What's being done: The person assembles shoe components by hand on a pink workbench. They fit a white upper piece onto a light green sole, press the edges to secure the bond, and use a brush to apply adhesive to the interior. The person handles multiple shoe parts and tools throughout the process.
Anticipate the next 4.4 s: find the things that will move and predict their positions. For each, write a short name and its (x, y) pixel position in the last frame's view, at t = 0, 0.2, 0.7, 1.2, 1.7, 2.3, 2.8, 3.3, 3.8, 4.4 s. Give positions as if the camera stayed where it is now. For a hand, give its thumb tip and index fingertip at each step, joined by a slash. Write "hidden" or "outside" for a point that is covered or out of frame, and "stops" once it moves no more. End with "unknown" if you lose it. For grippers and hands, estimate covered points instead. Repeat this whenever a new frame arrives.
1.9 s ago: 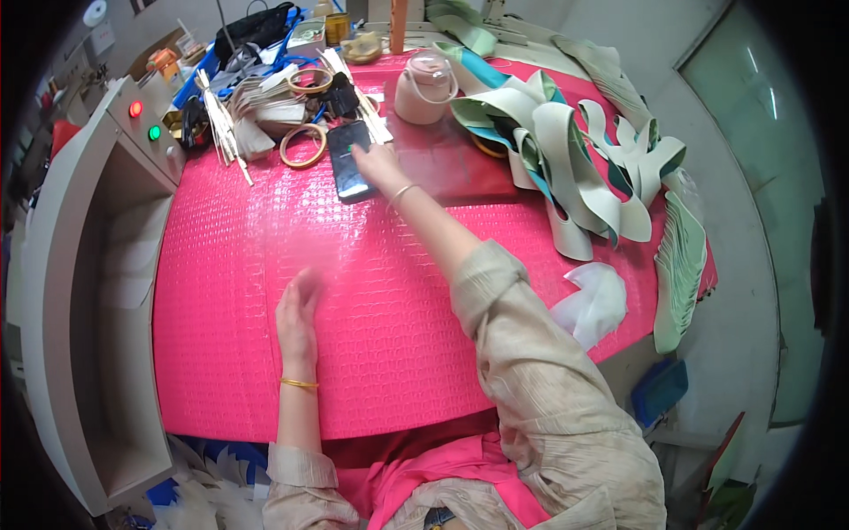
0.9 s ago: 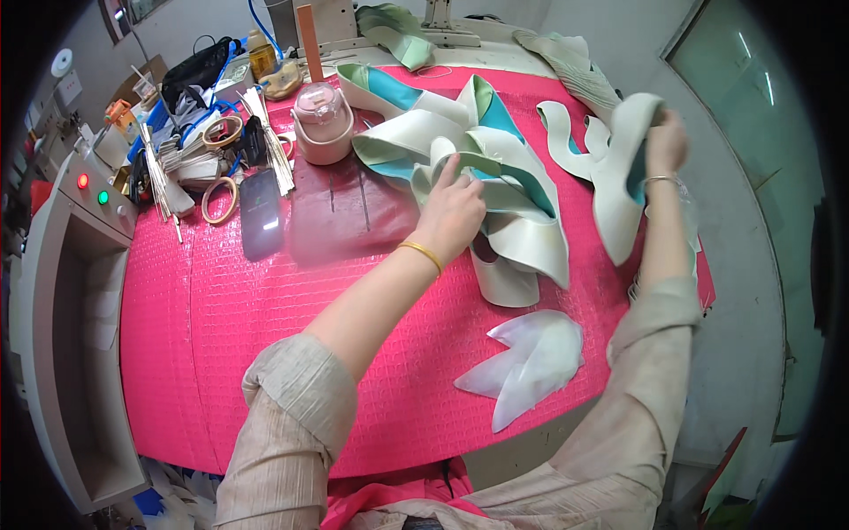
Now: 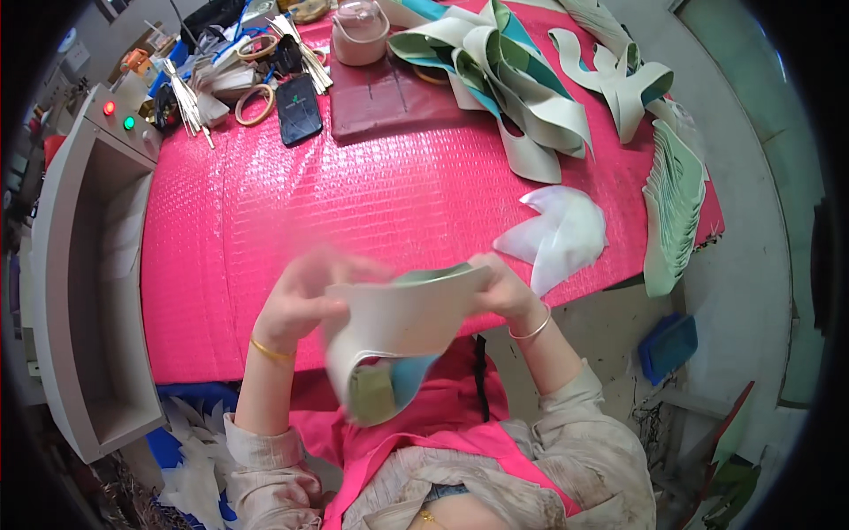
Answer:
white shoe upper with teal and green lining: (395, 331) (348, 277) (341, 263) (341, 263) (341, 263) (341, 263) (341, 263) (341, 263) (341, 263) (354, 289)
white triangular toe reinforcement piece: (570, 232) (570, 232) (570, 232) (570, 232) (570, 232) (573, 224) (573, 217) (585, 211) (617, 213) (390, 222)
left hand: (339, 303)/(341, 269) (295, 271)/(285, 260) (510, 286)/(525, 264) (510, 288)/(524, 271) (511, 283)/(526, 269) (509, 285)/(520, 276) (528, 266)/(531, 261) (534, 259)/(541, 219) (617, 209)/(592, 232) (328, 249)/(320, 245)
right hand: (461, 285)/(431, 277) (458, 239)/(455, 220) (557, 260)/(555, 256) (559, 268)/(562, 265) (559, 260)/(561, 258) (557, 262)/(560, 262) (568, 239)/(576, 229) (625, 208)/(625, 212) (630, 238)/(630, 234) (403, 211)/(391, 228)

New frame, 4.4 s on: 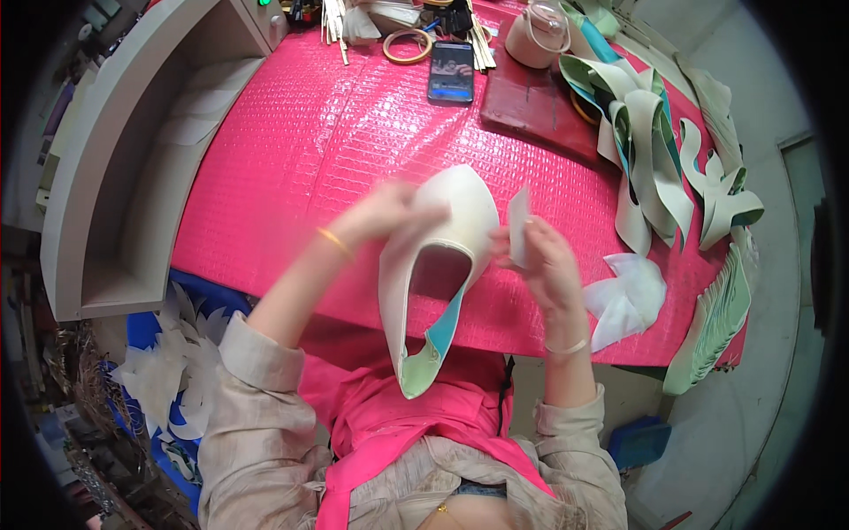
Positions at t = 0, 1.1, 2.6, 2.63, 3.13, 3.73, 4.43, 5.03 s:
white shoe upper with teal and green lining: (435, 265) (380, 322) (382, 308) (383, 306) (385, 304) (371, 279) (366, 279) (363, 252)
white triangular toe reinforcement piece: (519, 225) (372, 262) (375, 262) (377, 261) (376, 253) (363, 236) (366, 230) (376, 194)
left hand: (437, 218)/(424, 208) (348, 264)/(347, 277) (321, 302)/(329, 287) (323, 302)/(330, 286) (361, 308)/(378, 272) (339, 289)/(361, 259) (364, 270)/(379, 243) (350, 212)/(365, 208)
right hand: (535, 222)/(516, 231) (404, 249)/(412, 272) (470, 119)/(465, 101) (473, 113)/(471, 94) (425, 186)/(424, 164) (474, 46)/(474, 48) (452, 122)/(449, 140) (394, 192)/(388, 195)

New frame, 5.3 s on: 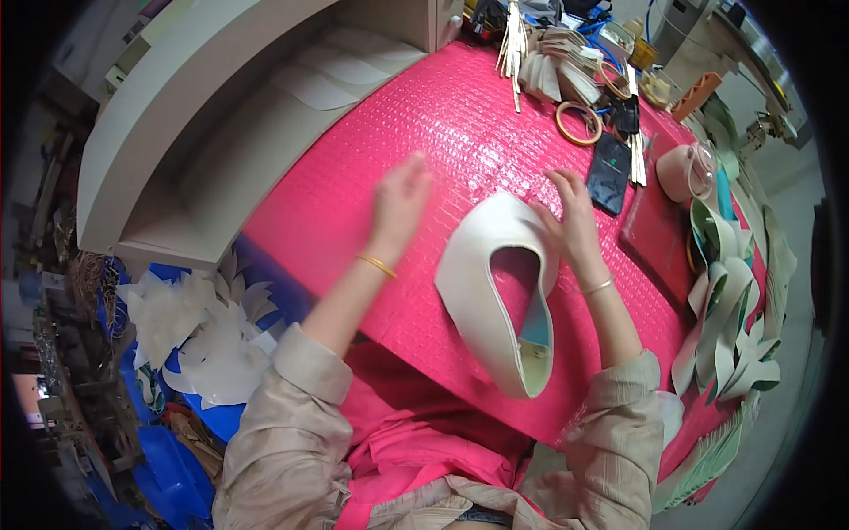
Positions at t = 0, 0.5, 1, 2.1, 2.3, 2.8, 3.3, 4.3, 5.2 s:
white shoe upper with teal and green lining: (499, 282) (508, 266) (508, 266) (508, 266) (505, 275) (566, 242) (557, 233) (567, 186) (482, 102)
white curved heel reinforcement strip: (316, 89) (316, 89) (305, 86) (620, 296) (655, 361) (660, 359) (653, 359) (633, 222) (596, 127)
left hand: (424, 171)/(424, 162) (344, 99)/(339, 92) (332, 92)/(332, 90) (516, 483)/(562, 399) (516, 401)/(521, 360) (606, 309)/(623, 320) (638, 326)/(625, 327) (665, 200)/(652, 180) (532, 146)/(551, 138)
right hand: (539, 202)/(542, 187) (577, 283)/(573, 269) (570, 294)/(566, 283) (626, 286)/(605, 256) (673, 348)/(670, 317) (635, 360)/(688, 310) (614, 358)/(685, 304) (559, 284)/(577, 260) (627, 190)/(622, 177)

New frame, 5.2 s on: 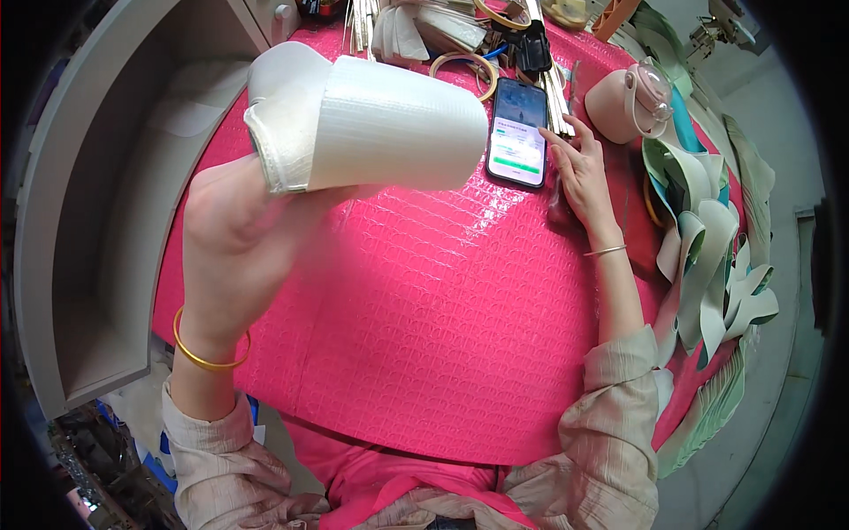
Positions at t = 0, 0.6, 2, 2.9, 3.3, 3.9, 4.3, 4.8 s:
white shoe upper with teal and green lining: (295, 117) (297, 145) (339, 249) (331, 259) (326, 257) (324, 263) stops
white triangular toe reinforcement piece: hidden hidden (309, 138) (298, 150) (295, 153) (289, 157) (283, 163) (284, 164)
white curved heel reinforcement strip: (398, 126) (398, 161) (435, 342) (423, 361) (418, 369) (417, 373) stops
left hand: (325, 188)/(353, 161) (323, 222)/(334, 201) (355, 367)/(366, 356) (347, 383)/(356, 372) (341, 385)/(347, 377) (346, 389)/(349, 381) stops
right hand: (552, 149)/(543, 132) (565, 144)/(554, 125) (572, 124)/(566, 112) (486, 103)/(550, 114) (487, 110)/(554, 113) (491, 111)/(556, 113) (495, 118)/(558, 123) (490, 132)/(554, 133)

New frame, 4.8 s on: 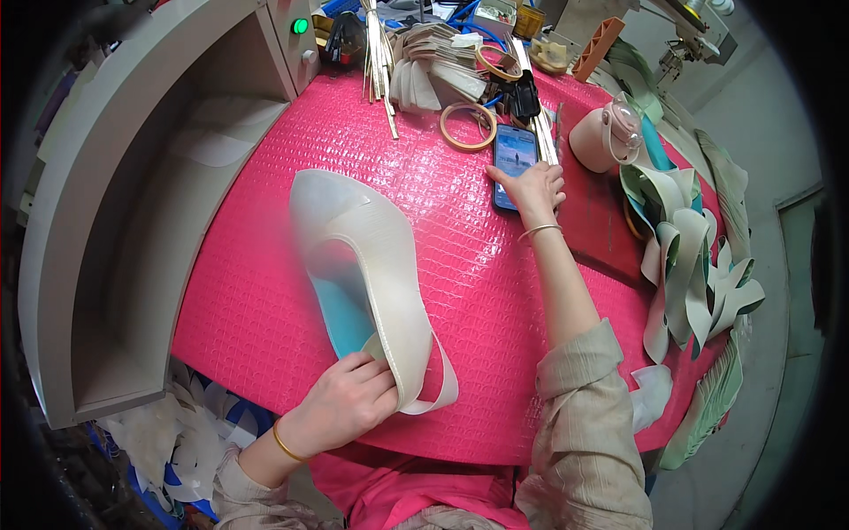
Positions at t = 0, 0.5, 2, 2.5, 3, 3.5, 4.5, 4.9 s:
white shoe upper with teal and green lining: (363, 285) (366, 287) (398, 381) (406, 391) (443, 345) (418, 362) (437, 334) (431, 327)
white triangular toe reinforcement piece: (332, 195) (331, 200) (370, 307) (362, 295) (393, 267) (394, 263) (398, 253) (362, 270)
white curved heel reinforcement strip: (446, 379) (446, 378) (441, 415) (431, 432) (461, 380) (409, 370) (464, 363) (470, 343)
left hand: (387, 399)/(395, 388) (392, 398)/(400, 388) (411, 463)/(412, 448) (429, 451)/(419, 378) (431, 433)/(431, 411) (364, 343)/(400, 324) (468, 419)/(466, 397) (486, 406)/(486, 393)
right hand: (490, 171)/(543, 168) (493, 169)/(545, 164) (425, 402)/(423, 384) (414, 358)/(440, 321) (476, 323)/(464, 315) (454, 410)/(435, 365) (516, 354)/(476, 352) (525, 308)/(475, 339)

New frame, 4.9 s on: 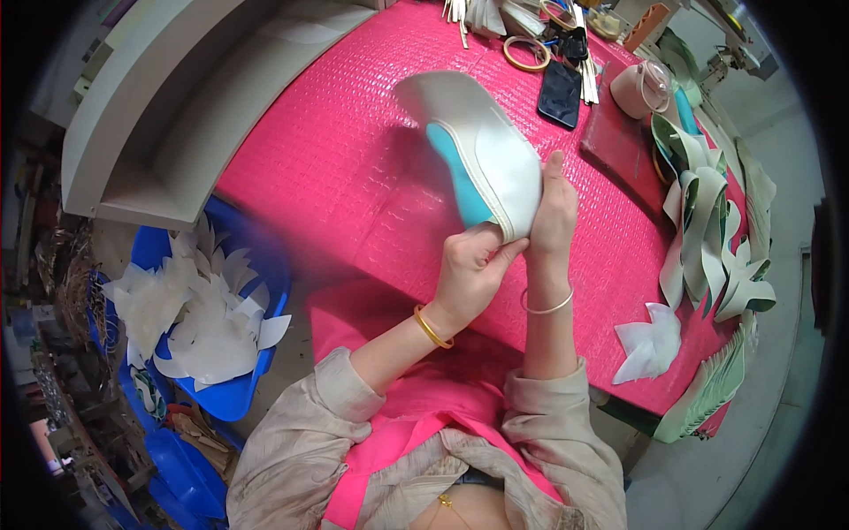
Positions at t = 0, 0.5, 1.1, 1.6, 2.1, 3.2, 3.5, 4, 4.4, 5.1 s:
black smartphone: (560, 93) (560, 93) (560, 93) (565, 90) (613, 69) (596, 68) stops
white shoe upper with teal and green lining: (480, 156) (488, 164) (426, 162) (438, 175) (440, 158) (430, 202) (440, 195) (516, 277) (631, 195) (587, 165)
white curved heel reinforcement strip: (511, 179) (499, 166) (369, 129) (401, 124) (400, 106) (423, 158) (434, 133) hidden hidden hidden
left hand: (517, 245)/(518, 232) (475, 198)/(484, 182) (359, 150)/(309, 144) (378, 136)/(302, 100) (392, 140)/(327, 92) (400, 150)/(345, 89) (406, 132)/(407, 115) (391, 187)/(516, 186) (569, 83)/(633, 115) (556, 238)/(572, 229)
right hand: (559, 157)/(514, 185) (503, 213)/(483, 176) (455, 193)/(452, 176) (552, 107)/(594, 98) (591, 80)/(640, 70) (360, 100)/(351, 102) (458, 251)/(497, 141) (557, 204)/(540, 205) (597, 209)/(667, 176) (645, 159)/(634, 164)

